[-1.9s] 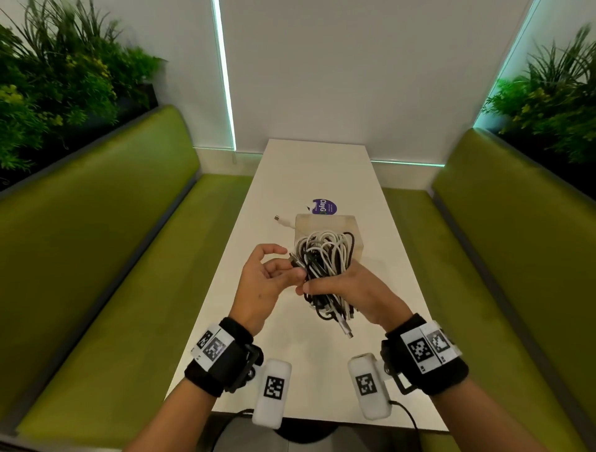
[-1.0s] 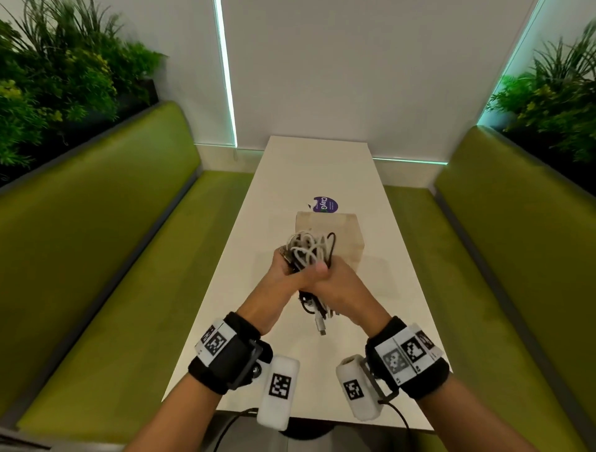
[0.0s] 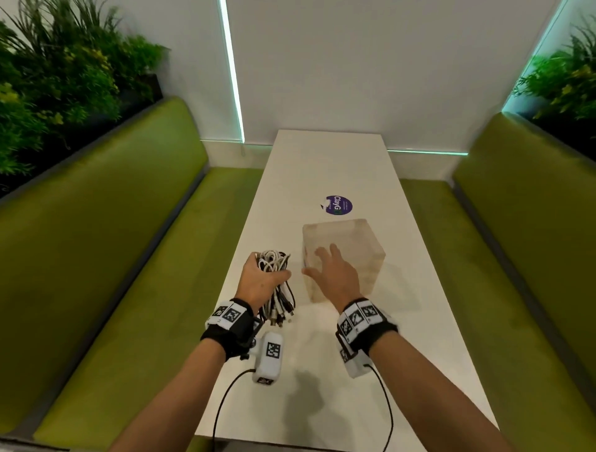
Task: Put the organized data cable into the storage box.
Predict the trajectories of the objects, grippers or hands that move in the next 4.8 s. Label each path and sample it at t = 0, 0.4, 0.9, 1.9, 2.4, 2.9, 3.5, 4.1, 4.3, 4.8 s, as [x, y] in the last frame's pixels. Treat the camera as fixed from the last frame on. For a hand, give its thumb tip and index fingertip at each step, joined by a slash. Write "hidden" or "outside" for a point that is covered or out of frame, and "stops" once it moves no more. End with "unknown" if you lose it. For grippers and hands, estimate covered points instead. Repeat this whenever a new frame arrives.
bundle of black and white cables: [274, 282] [278, 301] [285, 310] [288, 312] [284, 336] [325, 346] [331, 370] [313, 352] [316, 363] [320, 366]
translucent plastic storage box: [343, 254] [334, 292] [334, 292] [334, 292] [334, 292] [334, 292] [334, 292] [330, 292] stops
clear drawer with yellow handle: hidden [327, 336] [327, 336] [324, 376] [334, 403] stops
left hand: [288, 272]/[275, 262] [294, 291]/[280, 277] [306, 301]/[289, 286] [307, 304]/[292, 295] [305, 319]/[295, 306] [314, 332]/[313, 292] [324, 328]/[328, 289] [315, 316]/[330, 298] [316, 317]/[328, 298] [305, 325]/[316, 298]
right hand: [304, 268]/[316, 254] [359, 310]/[346, 282] [362, 317]/[353, 308] [335, 400]/[327, 389] [315, 354]/[324, 322] [305, 374]/[307, 315] [330, 391]/[336, 374] [318, 365]/[340, 350] [301, 376]/[346, 341] [309, 388]/[334, 388]

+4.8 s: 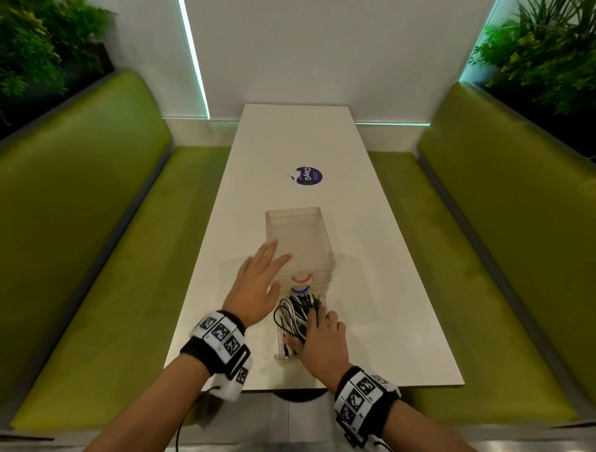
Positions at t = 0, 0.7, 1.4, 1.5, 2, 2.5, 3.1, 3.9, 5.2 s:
bundle of black and white cables: [296, 319] [307, 316] [309, 319] [308, 320] [310, 318] [309, 319] [308, 319] [304, 318] [299, 311]
clear drawer with yellow handle: [298, 336] [298, 336] [298, 336] [298, 336] [298, 336] [298, 336] [298, 336] [298, 336] [306, 316]
left hand: [278, 280]/[288, 255] [304, 329]/[313, 309] [306, 340]/[302, 321] [306, 340]/[303, 321] [306, 338]/[311, 303] [309, 338]/[309, 316] [308, 339]/[305, 324] [295, 334]/[291, 286] [291, 275]/[301, 250]
right hand: [286, 337]/[310, 337] [303, 334]/[313, 311] [325, 330]/[320, 334] [323, 332]/[317, 325] [314, 329]/[311, 324] [322, 323]/[320, 318] [319, 322]/[314, 316] [295, 378]/[296, 310] [313, 350]/[308, 314]

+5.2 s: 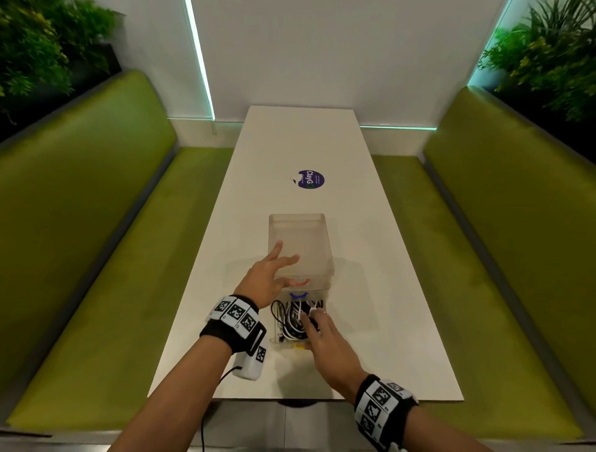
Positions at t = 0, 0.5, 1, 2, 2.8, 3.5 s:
bundle of black and white cables: [295, 319] [293, 313] [312, 307] [298, 312] [290, 304] hidden
clear drawer with yellow handle: [299, 326] [300, 319] [311, 316] [303, 318] [297, 308] [298, 301]
right hand: [307, 359]/[304, 322] [308, 343]/[303, 316] [277, 335]/[268, 307] [291, 343]/[291, 324] [312, 340]/[302, 324] [341, 283]/[329, 275]

